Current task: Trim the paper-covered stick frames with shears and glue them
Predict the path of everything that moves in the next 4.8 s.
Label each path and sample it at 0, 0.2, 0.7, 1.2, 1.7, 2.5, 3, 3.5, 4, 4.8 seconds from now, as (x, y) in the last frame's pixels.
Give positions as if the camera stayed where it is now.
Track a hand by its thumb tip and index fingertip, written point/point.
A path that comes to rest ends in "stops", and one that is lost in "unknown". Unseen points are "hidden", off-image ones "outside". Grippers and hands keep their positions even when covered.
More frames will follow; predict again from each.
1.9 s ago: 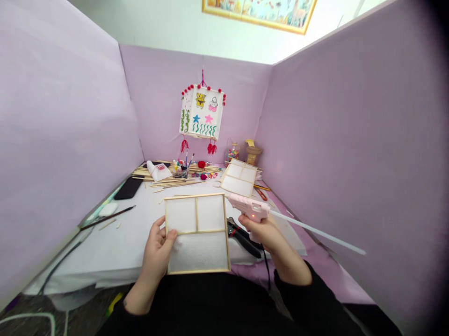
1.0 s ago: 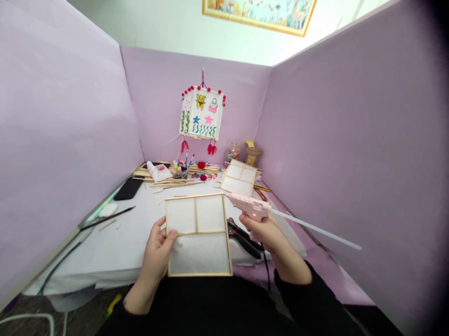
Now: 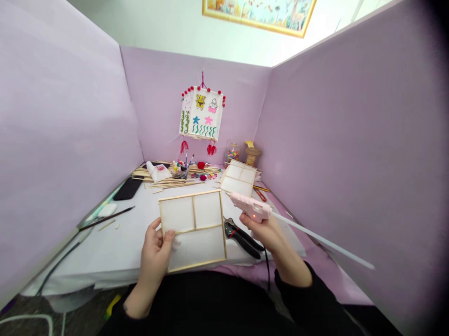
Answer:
paper-covered stick frame: (193, 231) (194, 231) (195, 231) (196, 232) (195, 231) (197, 238) (194, 247) (195, 247) (194, 249) (191, 256)
left hand: (174, 230)/(163, 220) (175, 231)/(164, 221) (174, 232)/(164, 222) (175, 235)/(164, 223) (175, 234)/(164, 223) (181, 231)/(175, 220) (189, 240)/(189, 227) (192, 243)/(191, 228) (198, 247)/(198, 231) (197, 253)/(206, 237)
right hand: (241, 214)/(241, 214) (239, 215)/(237, 208) (240, 215)/(240, 213) (241, 215)/(240, 212) (242, 215)/(243, 215) (246, 214)/(245, 213) (239, 214)/(239, 217) (238, 215)/(238, 218) (239, 216)/(235, 217) (237, 216)/(232, 220)

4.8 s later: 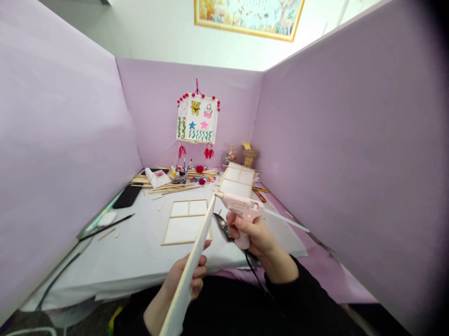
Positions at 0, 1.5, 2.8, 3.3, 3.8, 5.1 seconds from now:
pink hot glue gun: (244, 208) (244, 208) (271, 219) (264, 218) (259, 222) (260, 223)
paper-covered stick frame: (192, 261) (189, 263) (81, 265) (154, 219) (141, 214) hidden
left hand: (199, 258)/(207, 242) (196, 255)/(207, 243) (135, 235)/(146, 227) (142, 220)/(141, 217) (136, 222)/(135, 221) unknown
right hand: (235, 220)/(230, 224) (235, 219)/(231, 223) (271, 225)/(269, 223) (264, 219)/(264, 221) (263, 216)/(266, 225) (214, 232)/(212, 224)

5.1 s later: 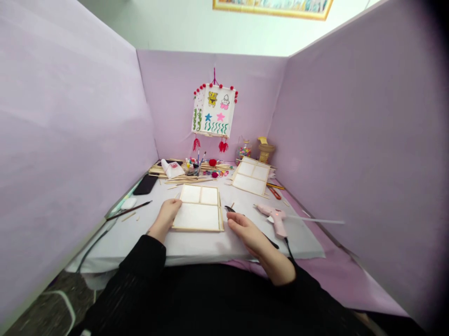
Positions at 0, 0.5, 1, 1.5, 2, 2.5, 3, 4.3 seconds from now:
paper-covered stick frame: hidden (200, 210) (193, 210) (195, 200) (195, 207) (199, 211) (204, 217) (199, 203)
paper-covered stick frame: hidden hidden (196, 219) (197, 218) (199, 216) (201, 215) (209, 227) hidden
right hand: (226, 222)/(224, 215) (220, 214)/(220, 210) (217, 210)/(211, 203) (216, 198)/(212, 187) (219, 210)/(220, 194) (228, 209)/(222, 204) (235, 211)/(229, 202) (223, 209)/(218, 199)

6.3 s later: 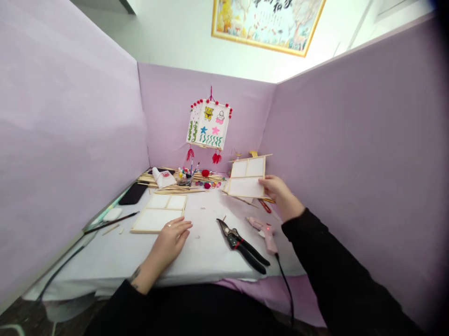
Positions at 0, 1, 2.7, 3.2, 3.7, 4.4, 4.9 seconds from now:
black pruning shears: (239, 244) (239, 244) hidden (242, 212) (231, 217) (233, 213) (233, 212)
paper-covered stick frame: hidden (217, 230) (179, 219) (193, 229) (185, 223) (207, 225) (197, 240)
left hand: (187, 231)/(193, 227) (192, 228)/(187, 237) (157, 224)/(150, 233) (174, 231)/(169, 235) (197, 236)/(197, 237) (212, 242)/(212, 240) (180, 243)/(183, 237)

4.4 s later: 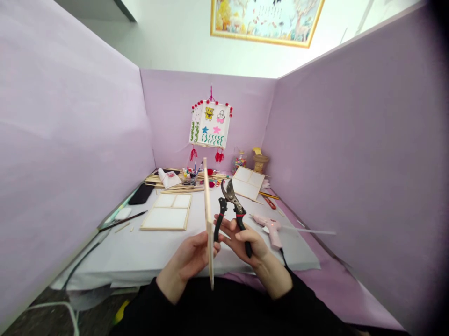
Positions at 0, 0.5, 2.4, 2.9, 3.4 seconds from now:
black pruning shears: (231, 207) (235, 207) hidden hidden (242, 202)
paper-covered stick frame: (209, 220) (202, 234) hidden (217, 243) (213, 235)
left hand: (215, 236)/(215, 235) (186, 239)/(188, 233) unknown
right hand: (235, 238)/(233, 234) (242, 229)/(233, 212) unknown

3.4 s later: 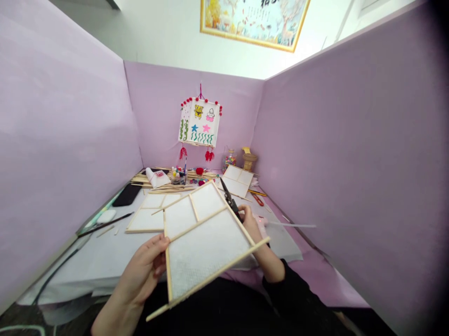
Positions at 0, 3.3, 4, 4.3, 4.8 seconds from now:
black pruning shears: (232, 202) (220, 206) (232, 214) (238, 207) (227, 209)
paper-covered stick frame: (202, 235) (188, 247) (177, 219) (166, 209) (179, 223)
left hand: (175, 240)/(168, 248) (147, 254)/(148, 242) (155, 231)/(149, 239) (141, 209)/(140, 212) (169, 213)/(168, 217)
right hand: (229, 218)/(234, 214) (218, 226)/(219, 228) (226, 230)/(223, 231) (238, 222)/(234, 216) (241, 222)/(235, 214)

